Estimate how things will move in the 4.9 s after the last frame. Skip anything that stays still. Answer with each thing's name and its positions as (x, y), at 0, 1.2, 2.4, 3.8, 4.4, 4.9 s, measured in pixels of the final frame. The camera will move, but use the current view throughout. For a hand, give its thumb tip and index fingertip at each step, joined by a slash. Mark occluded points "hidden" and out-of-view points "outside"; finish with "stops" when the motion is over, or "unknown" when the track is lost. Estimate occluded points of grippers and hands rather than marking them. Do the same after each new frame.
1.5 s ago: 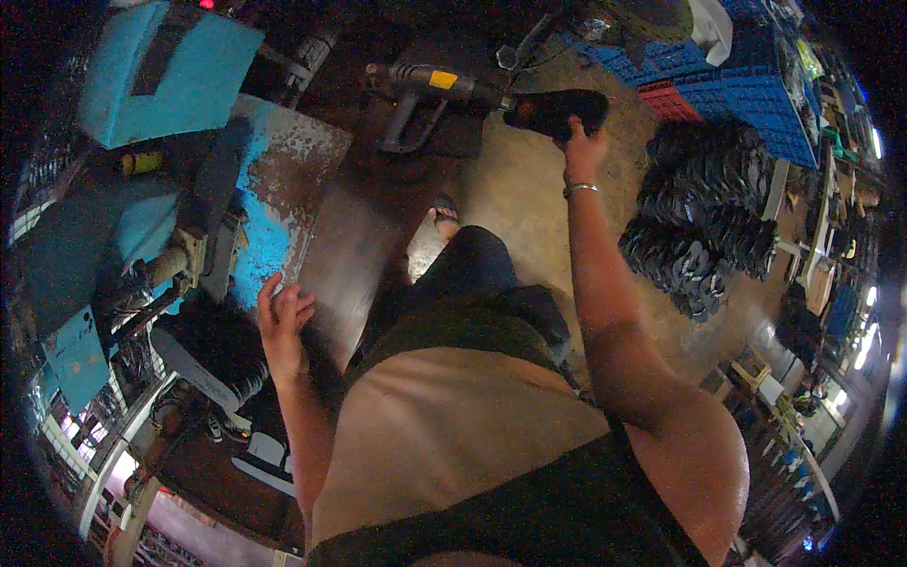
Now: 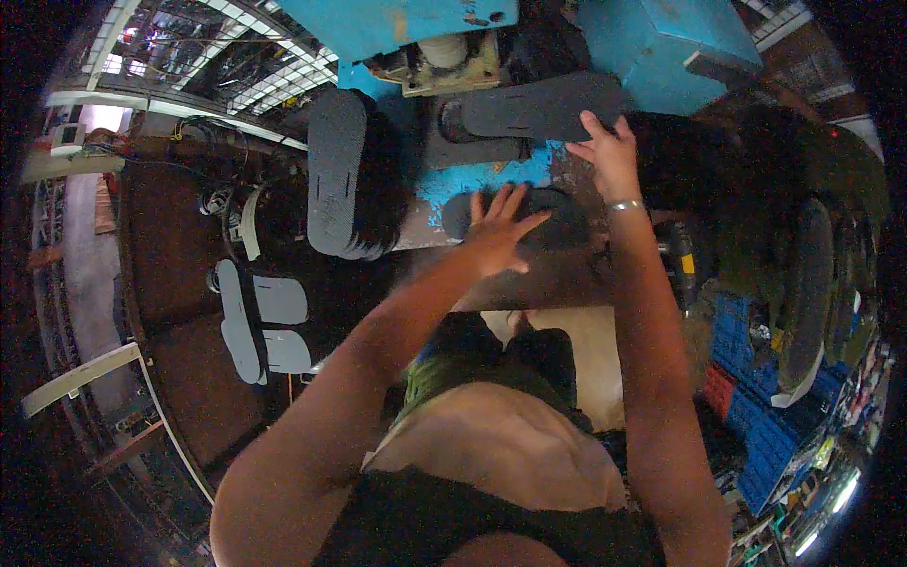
dark sandal sole: (541, 108) (554, 110) (582, 124) (527, 117) (517, 218) (510, 217)
dark sandal sole: (513, 217) (319, 172) (333, 163) stops
dark sandal sole: hidden hidden (728, 394) (735, 365) (547, 109) (520, 115)
left hand: (522, 267)/(548, 217) (345, 229)/(290, 210) (475, 244)/(473, 225) (559, 197)/(565, 150) (517, 260)/(538, 211) (478, 261)/(492, 211)
right hand: (583, 113)/(591, 108) (573, 106)/(575, 106) (727, 407)/(731, 408) (729, 390)/(744, 387) (599, 113)/(601, 111) (560, 115)/(567, 119)

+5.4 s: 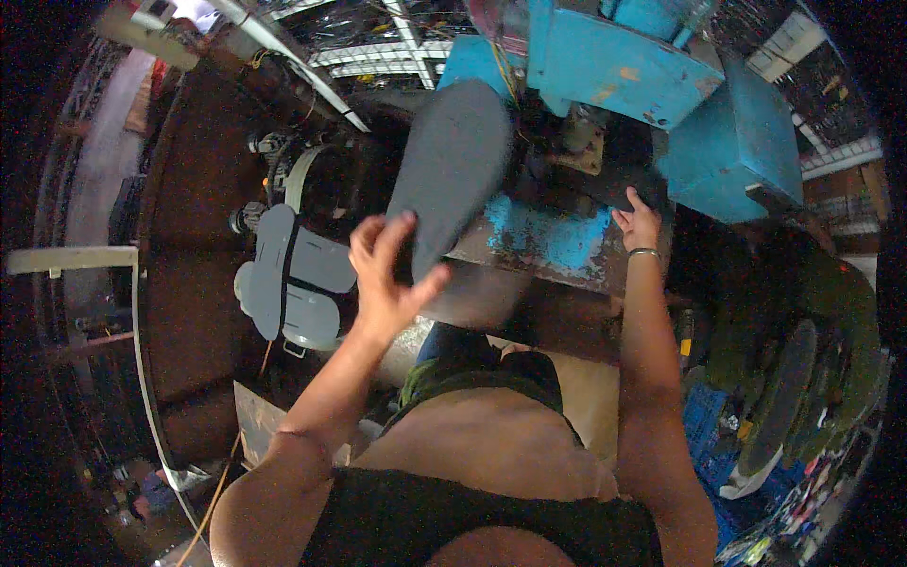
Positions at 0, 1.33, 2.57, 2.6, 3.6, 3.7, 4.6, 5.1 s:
dark sandal sole: (607, 181) (605, 173) (605, 173) (605, 173) (562, 261) (556, 257) (448, 162) (446, 150)
dark sandal sole: hidden (710, 402) (678, 419) (676, 420) (632, 182) (616, 176) (614, 176) (613, 191)
left hand: (447, 273)/(413, 220) (558, 290)/(550, 277) (529, 268)/(517, 254) (531, 267)/(519, 251) (537, 295)/(565, 251) (527, 291)/(553, 245) (437, 259)/(400, 210) (437, 315)/(405, 269)
right hand: (627, 189)/(631, 191) (682, 405)/(690, 396) (677, 428)/(676, 434) (677, 429)/(676, 436) (645, 185)/(651, 185) (636, 182)/(640, 181) (632, 178)/(646, 184) (642, 191)/(634, 197)

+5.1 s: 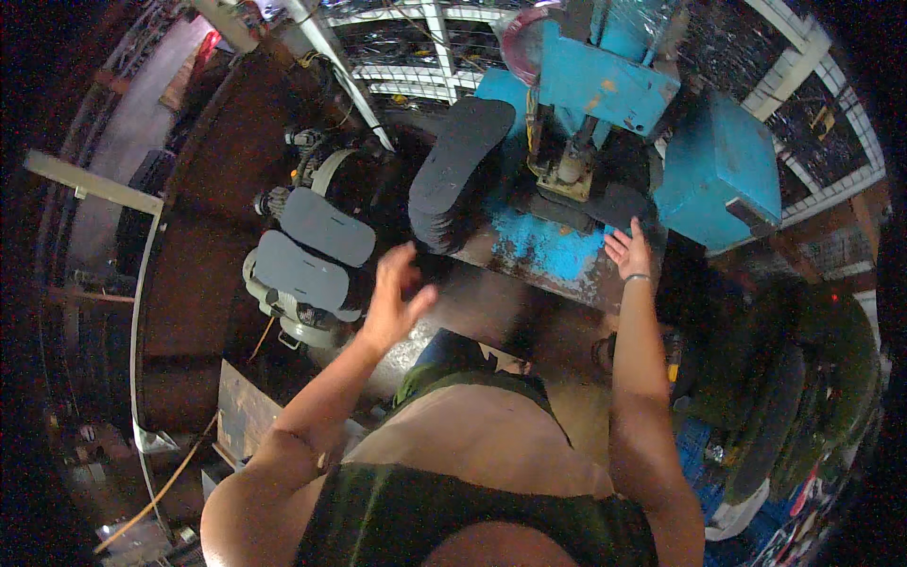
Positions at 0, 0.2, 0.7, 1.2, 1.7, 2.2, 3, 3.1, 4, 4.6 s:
dark sandal sole: (607, 203) (607, 203) (607, 203) (607, 203) (607, 203) (607, 203) (483, 146) (482, 157) hidden hidden
stack of dark sandal soles: (459, 176) (459, 176) (459, 176) (459, 176) (459, 176) (459, 176) (459, 176) (459, 176) (467, 170) (467, 248)
left hand: (432, 296)/(411, 249) (415, 413)/(398, 395) (452, 425)/(442, 416) (455, 420)/(448, 414) (453, 431)/(448, 426) (438, 433)/(436, 430) (350, 216)/(367, 207) (379, 201)/(390, 190) (430, 206)/(454, 206) (428, 276)/(433, 264)
right hand: (636, 217)/(629, 226) (639, 235)/(630, 234) (640, 213)/(631, 222) (655, 206)/(634, 222) (636, 196)/(640, 215) (652, 218)/(645, 223) (474, 84)/(494, 76) (480, 100)/(506, 89) (446, 194)/(470, 138) (488, 291)/(519, 227)

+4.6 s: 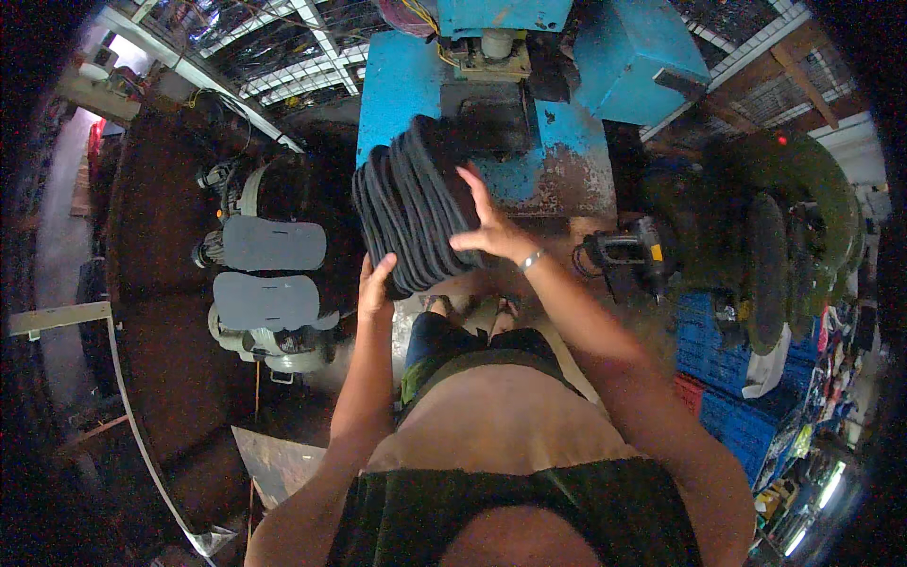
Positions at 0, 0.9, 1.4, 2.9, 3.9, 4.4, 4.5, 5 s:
stack of dark sandal soles: (418, 207) (490, 280) (491, 281) (482, 265) (334, 469) (314, 464) (318, 462) (328, 470)
left hand: (389, 251)/(389, 239) (482, 305)/(447, 281) (487, 303)/(448, 274) (470, 275)/(431, 267) (347, 484)/(341, 464) (331, 473)/(336, 459) (335, 471)/(341, 460) (410, 506)/(417, 497)
right hand: (454, 241)/(461, 168) (513, 276)/(541, 260) (513, 281)/(528, 254) (499, 283)/(530, 248) (351, 484)/(316, 487) (316, 484)/(293, 478) (314, 478)/(293, 470) (310, 454)/(317, 435)

